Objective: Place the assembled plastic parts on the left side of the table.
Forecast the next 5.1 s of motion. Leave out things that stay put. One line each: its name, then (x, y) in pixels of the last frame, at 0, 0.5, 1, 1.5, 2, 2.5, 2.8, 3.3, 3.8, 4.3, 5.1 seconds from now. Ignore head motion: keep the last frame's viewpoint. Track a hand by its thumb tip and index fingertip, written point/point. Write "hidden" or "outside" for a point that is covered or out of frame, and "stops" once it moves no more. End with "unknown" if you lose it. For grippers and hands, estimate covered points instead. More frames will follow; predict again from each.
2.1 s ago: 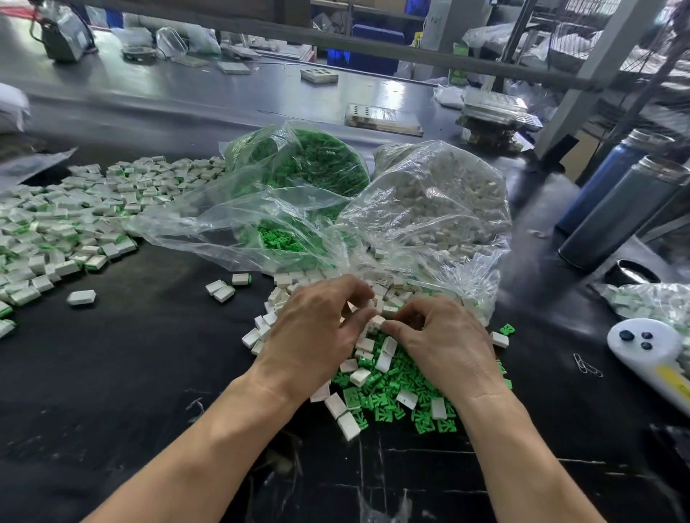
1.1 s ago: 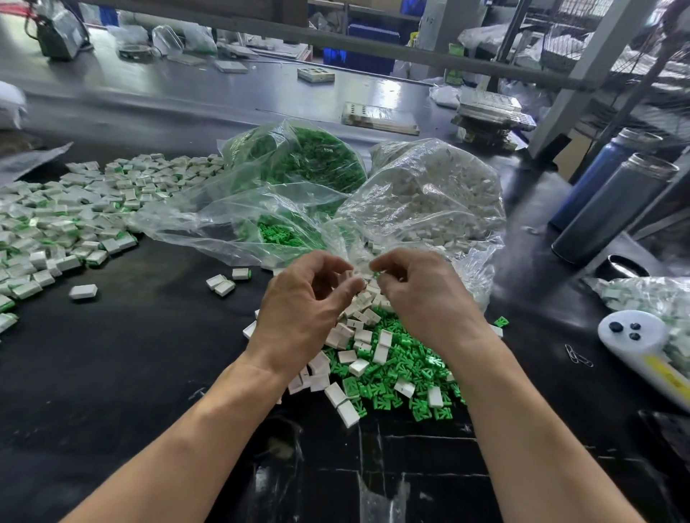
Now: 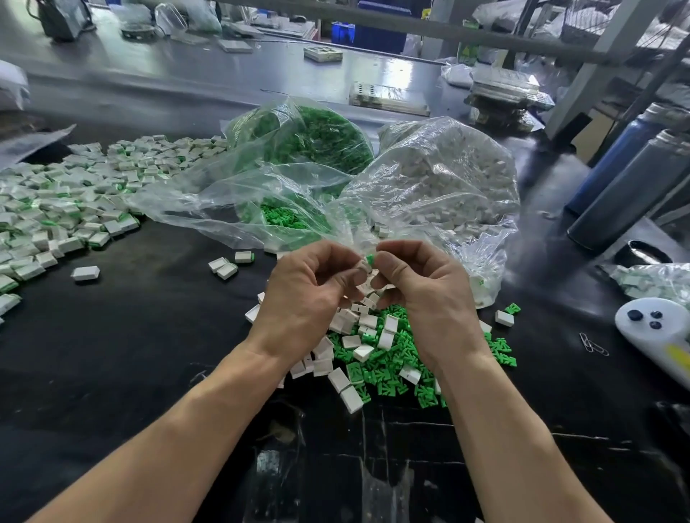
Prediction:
white plastic housing: (362, 264) (357, 260) (356, 264) (356, 270) (356, 274) (357, 277) (357, 277) (367, 264) (388, 276) (382, 266) (387, 270)
green plastic insert: (371, 260) (365, 260) (363, 264) (361, 270) (360, 275) (362, 278) (368, 273) (378, 264) (395, 275) stops
left hand: (362, 272)/(362, 267) (363, 269)/(360, 265) (356, 271)/(359, 264) (353, 276)/(359, 270) (351, 281)/(360, 275) (357, 285)/(363, 280) (354, 284)/(363, 280) (370, 270)/(371, 263) (391, 285)/(392, 277) (384, 274)/(385, 268) (393, 278)/(393, 271)
right hand: (377, 258)/(377, 253) (372, 266)/(372, 258) (372, 269)/(368, 262) (367, 272)/(362, 268) (367, 276)/(362, 271) (366, 281)/(359, 278) (365, 282)/(359, 279) (408, 234)/(364, 272) (398, 248)/(351, 256) (400, 246)/(350, 268) (402, 251)/(355, 252)

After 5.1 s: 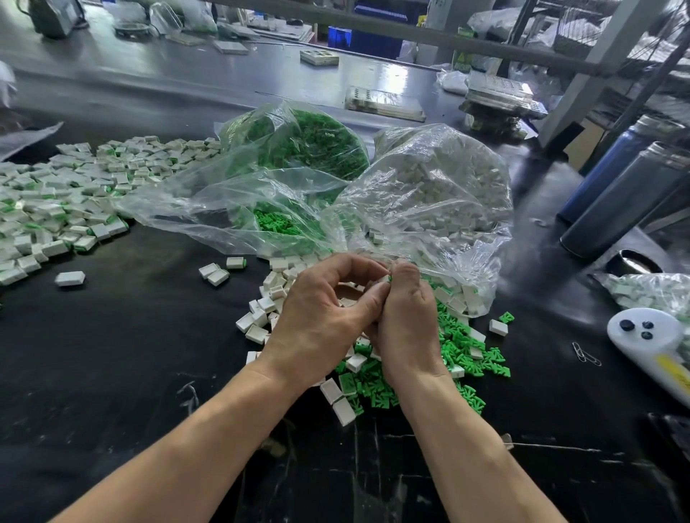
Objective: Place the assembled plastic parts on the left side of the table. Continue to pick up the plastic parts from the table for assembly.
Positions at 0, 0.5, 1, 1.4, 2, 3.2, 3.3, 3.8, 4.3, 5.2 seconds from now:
white plastic housing: (382, 279) (379, 279) (380, 278) (352, 258) (358, 267) (231, 261) (229, 260) hidden hidden (220, 270)
green plastic insert: (389, 278) (379, 271) (370, 265) (362, 259) (364, 266) hidden hidden hidden hidden hidden
white plastic housing: hidden hidden hidden hidden hidden hidden hidden hidden (280, 282) (349, 253)
left hand: (388, 288)/(388, 280) (386, 286)/(387, 282) (386, 284)/(386, 279) (359, 265)/(357, 260) (359, 275)/(362, 268) (251, 259)/(245, 249) (239, 258)/(239, 250) (288, 266)/(274, 282) (285, 271)/(277, 282) (351, 266)/(348, 252)
right hand: (397, 260)/(349, 260) (396, 260)/(346, 259) (395, 257)/(344, 257) (390, 244)/(370, 261) (373, 261)/(368, 267) (397, 267)/(395, 286) (396, 269)/(396, 288) (395, 295)/(402, 302) (379, 297)/(380, 297) (361, 275)/(367, 276)

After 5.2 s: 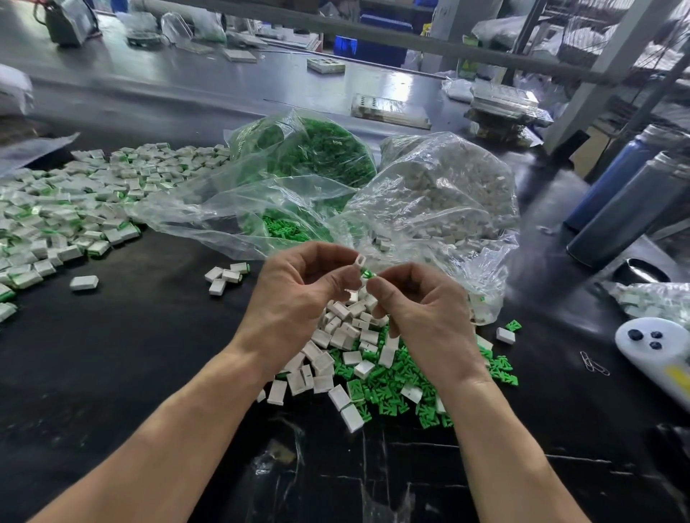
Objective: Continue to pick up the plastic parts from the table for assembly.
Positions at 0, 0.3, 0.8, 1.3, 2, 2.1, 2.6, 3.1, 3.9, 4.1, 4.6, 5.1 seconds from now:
white plastic housing: (359, 261) (366, 270) (358, 271) (354, 274) (357, 284) (355, 285) (352, 278) (358, 284) (360, 280) (360, 283) (361, 272) (377, 284)
green plastic insert: (369, 274) (373, 273) (383, 265) (370, 270) (368, 282) (368, 281) (365, 278) (370, 284) hidden hidden hidden (386, 284)
left hand: (361, 274)/(357, 260) (367, 281)/(362, 267) (364, 282)/(362, 264) (364, 284)/(358, 266) (362, 295)/(365, 278) (361, 295)/(364, 279) (354, 286)/(359, 268) (359, 292)/(367, 274) (358, 286)/(364, 269) (359, 290)/(366, 274) (363, 281)/(365, 265) (379, 290)/(378, 282)
right hand: (370, 282)/(376, 283) (376, 271)/(380, 275) (382, 273)/(384, 269) (373, 279)/(374, 269) (371, 287)/(369, 270) (371, 288)/(369, 269) (376, 276)/(369, 279) (376, 283)/(371, 293) (376, 276)/(369, 290) (377, 279)/(369, 295) (377, 273)/(371, 285) (404, 253)/(361, 308)

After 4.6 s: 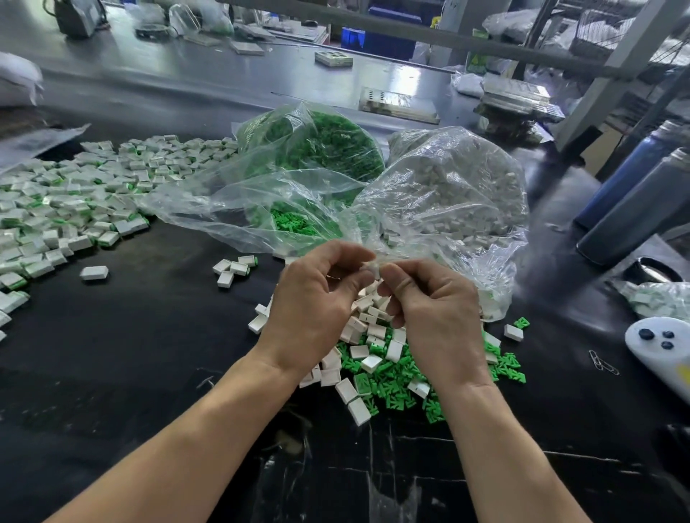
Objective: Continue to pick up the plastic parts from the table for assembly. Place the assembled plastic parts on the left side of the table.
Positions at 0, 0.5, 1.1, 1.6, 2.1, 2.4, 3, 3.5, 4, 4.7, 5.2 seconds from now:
white plastic housing: (370, 266) (386, 278) (399, 284) (399, 282) (398, 280) (398, 279) (377, 262) (374, 268) hidden hidden (247, 268)
green plastic insert: hidden (395, 278) (408, 284) (407, 281) (405, 279) (399, 274) (385, 263) (380, 266) hidden hidden hidden
left hand: (372, 275)/(374, 259) (388, 285)/(387, 276) (405, 292)/(400, 285) (406, 289)/(403, 285) (404, 286)/(401, 283) (404, 286)/(401, 282) (382, 269)/(378, 266) (372, 276)/(375, 270) (307, 258)/(309, 251) (262, 245)/(246, 255) (352, 304)/(355, 290)
right hand: (386, 267)/(379, 279) (414, 247)/(369, 302) (413, 252)/(368, 279) (418, 256)/(366, 272) (415, 264)/(371, 287) (415, 263)/(366, 279) (405, 250)/(389, 263) (383, 266)/(381, 268) (397, 270)/(397, 283) (422, 278)/(423, 291) (408, 291)/(409, 282)

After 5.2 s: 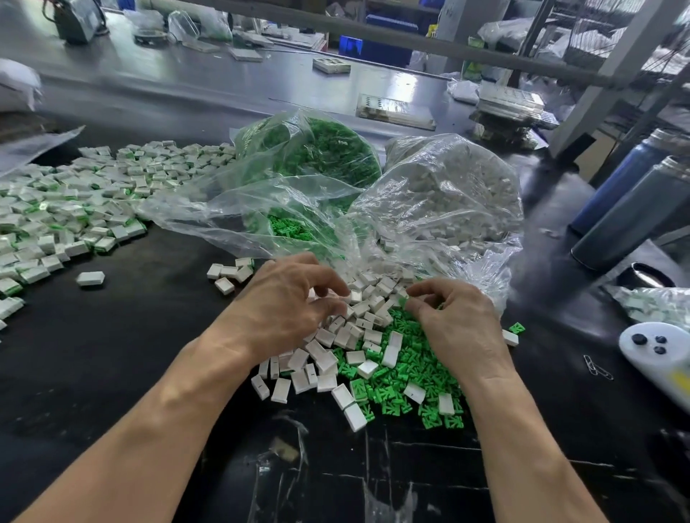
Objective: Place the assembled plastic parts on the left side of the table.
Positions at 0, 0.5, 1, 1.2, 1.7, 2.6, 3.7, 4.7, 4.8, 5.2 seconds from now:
white plastic housing: hidden hidden hidden hidden (356, 296) (357, 272) (361, 268) (367, 274) (367, 275) (365, 279)
green plastic insert: hidden (403, 288) (398, 281) (391, 276) (381, 280) (381, 266) (373, 266) (375, 272) (375, 273) (372, 281)
left hand: (348, 310)/(351, 296) (350, 314)/(354, 306) (356, 306)/(361, 295) (353, 303)/(360, 294) (351, 299)/(355, 297) (347, 271)/(356, 266) (358, 266)/(360, 267) (362, 277)/(363, 275) (364, 279)/(363, 275) (366, 285)/(365, 280)
right hand: (405, 296)/(405, 288) (402, 288)/(407, 288) (400, 277)/(403, 276) (394, 278)/(392, 271) (385, 281)/(382, 271) (386, 275)/(385, 263) (376, 274)/(379, 263) (378, 275)/(377, 273) (378, 277)/(375, 275) (375, 287)/(372, 285)

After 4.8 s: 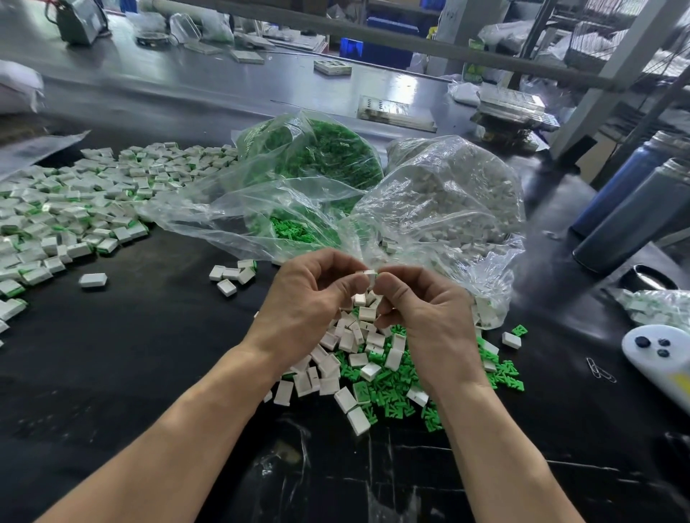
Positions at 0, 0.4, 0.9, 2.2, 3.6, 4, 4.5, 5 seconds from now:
white plastic housing: (370, 277) (368, 282) (366, 286) (364, 283) (391, 287) (399, 293) (395, 289) (379, 274)
green plastic insert: (377, 275) (375, 283) (373, 288) (376, 284) (404, 287) (409, 292) (399, 283) (390, 274)
left hand: (367, 281)/(366, 277) (369, 288)/(368, 282) (365, 291)/(369, 289) (364, 288)/(366, 288) (401, 295)/(400, 285) (409, 301)/(406, 290) (403, 296)/(403, 289) (386, 282)/(384, 274)
right hand: (381, 279)/(378, 277) (378, 289)/(375, 287) (374, 293)/(373, 293) (373, 291)/(374, 290) (416, 254)/(371, 304) (413, 267)/(369, 283) (414, 266)/(363, 275) (419, 254)/(380, 287)

